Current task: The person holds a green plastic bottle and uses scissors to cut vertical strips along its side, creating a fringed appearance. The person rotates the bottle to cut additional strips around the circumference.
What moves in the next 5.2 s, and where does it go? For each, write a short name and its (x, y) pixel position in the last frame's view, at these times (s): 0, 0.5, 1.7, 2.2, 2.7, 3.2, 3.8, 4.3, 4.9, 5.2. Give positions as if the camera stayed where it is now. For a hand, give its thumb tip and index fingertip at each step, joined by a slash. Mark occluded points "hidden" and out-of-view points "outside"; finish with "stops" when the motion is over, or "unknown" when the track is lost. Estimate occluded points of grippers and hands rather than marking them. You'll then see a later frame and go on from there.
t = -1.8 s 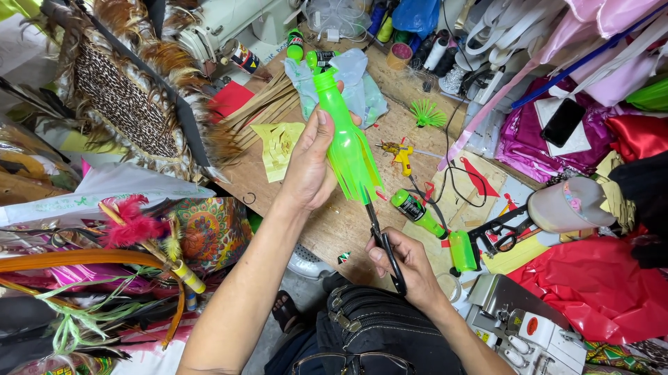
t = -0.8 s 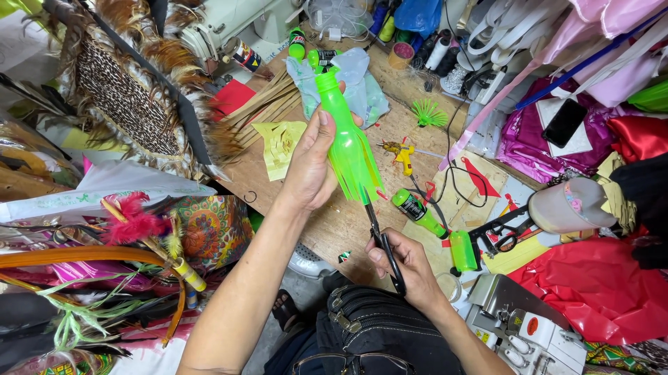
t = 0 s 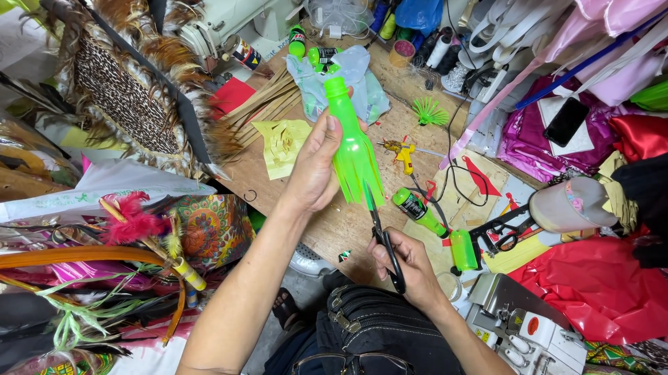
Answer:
green plastic bottle with fringed end: (351, 144) (352, 147) (363, 160) (363, 164) (362, 166) (363, 165) (355, 151) (337, 133) stops
left hand: (333, 120)/(349, 94) (337, 122)/(352, 99) (355, 138)/(364, 118) (358, 143)/(366, 118) (356, 146)/(364, 125) (357, 145)/(366, 123) (343, 128)/(355, 108) (313, 103)/(337, 92) (315, 106)/(338, 94) (321, 111)/(337, 94)

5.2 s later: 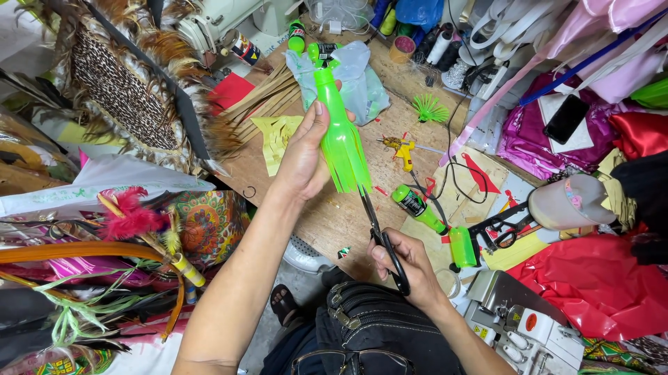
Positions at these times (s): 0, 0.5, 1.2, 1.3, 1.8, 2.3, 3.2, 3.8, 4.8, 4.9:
green plastic bottle with fringed end: (339, 133) (339, 133) (342, 135) (342, 135) (345, 135) (344, 135) (344, 136) (344, 136) (350, 141) (351, 142)
left hand: (320, 106)/(337, 89) (321, 108)/(337, 88) (321, 109)/(340, 90) (322, 110)/(340, 91) (323, 108)/(342, 88) (322, 109)/(341, 87) (323, 111)/(340, 89) (322, 111)/(340, 90) (331, 117)/(348, 95) (332, 117)/(348, 95)

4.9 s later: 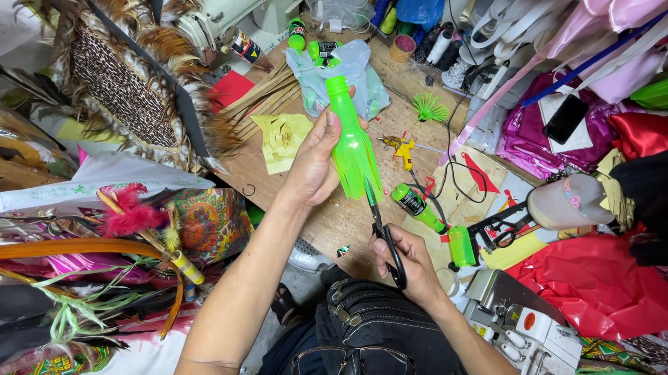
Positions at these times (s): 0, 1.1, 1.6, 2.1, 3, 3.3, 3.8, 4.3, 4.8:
green plastic bottle with fringed end: (351, 141) (355, 149) (360, 156) (363, 161) (367, 166) (370, 165) (369, 167) (359, 163) (344, 152)
black-handled scissors: (381, 230) (382, 229) (382, 227) (383, 225) (385, 223) (387, 223) (386, 223) (381, 222) (377, 213)
left hand: (332, 115)/(348, 93) (341, 125)/(356, 106) (347, 131)/(362, 114) (353, 138)/(365, 118) (362, 145)/(372, 125) (362, 145)/(373, 125) (357, 146)/(369, 128) (344, 141)/(357, 126) (335, 130)/(341, 117)
right hand: (373, 241)/(371, 251) (373, 241)/(375, 253) (374, 240)/(373, 252) (375, 238)/(370, 248) (380, 234)/(370, 244) (381, 232)/(372, 243) (377, 233)/(370, 243) (374, 229)/(366, 242) (374, 223)/(366, 234)

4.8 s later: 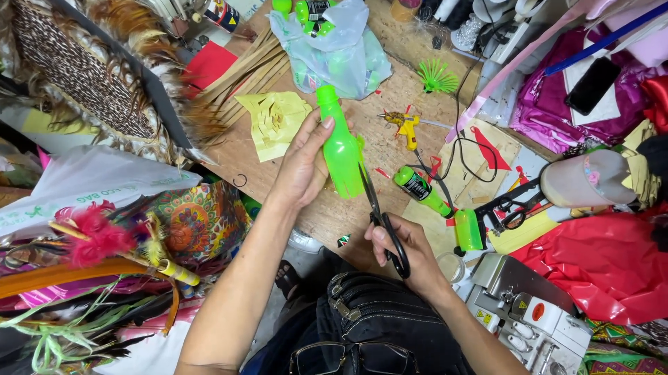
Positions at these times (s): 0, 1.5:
green plastic bottle with fringed end: (340, 144) (357, 156)
left hand: (329, 120)/(335, 103) (353, 138)/(360, 118)

